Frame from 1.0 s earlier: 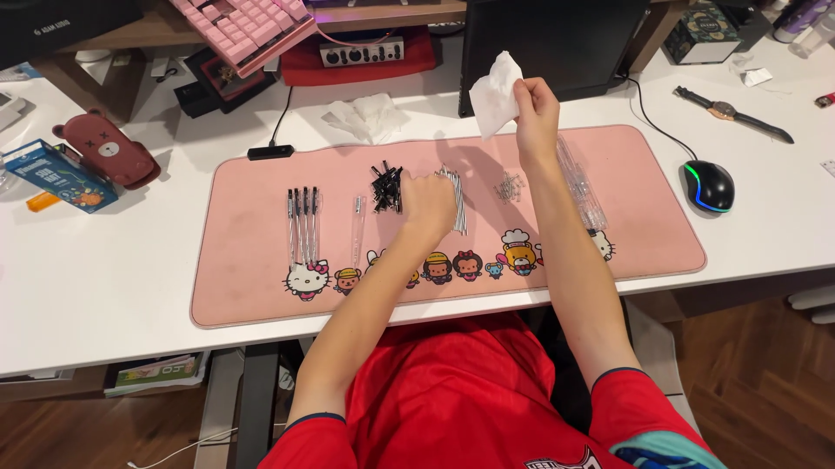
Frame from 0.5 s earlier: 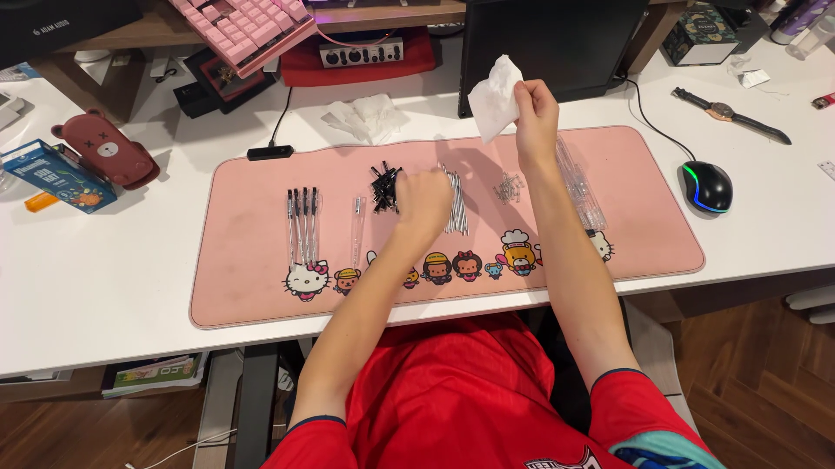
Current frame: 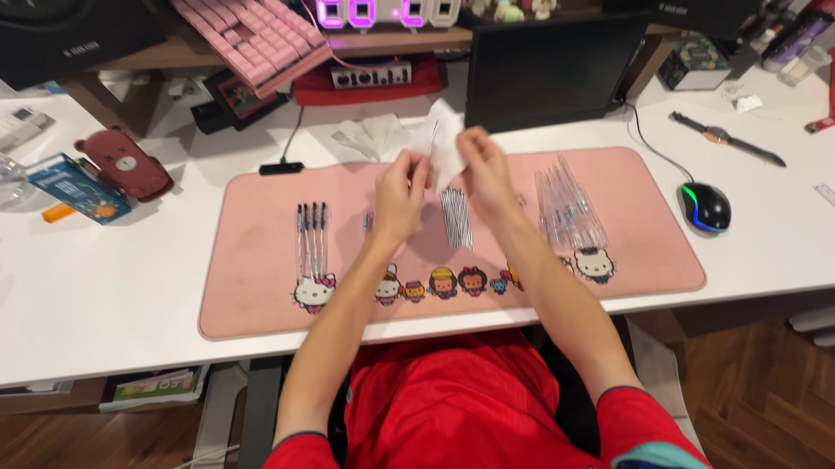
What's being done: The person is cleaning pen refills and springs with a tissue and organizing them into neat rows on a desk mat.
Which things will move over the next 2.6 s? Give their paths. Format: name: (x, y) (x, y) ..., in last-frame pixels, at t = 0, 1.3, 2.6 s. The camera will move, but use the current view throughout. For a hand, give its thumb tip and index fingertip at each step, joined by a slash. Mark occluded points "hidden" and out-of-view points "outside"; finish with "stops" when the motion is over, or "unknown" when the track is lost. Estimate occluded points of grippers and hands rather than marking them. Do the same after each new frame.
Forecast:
white tissue: (442, 141) (460, 136) (455, 145)
thin pen refill: (431, 146) (446, 170) (439, 170)
left hand: (426, 160)/(427, 173) (442, 179)/(446, 183) (441, 185)/(439, 164)
right hand: (460, 137)/(458, 143) (466, 145)/(462, 131) (458, 156)/(453, 142)

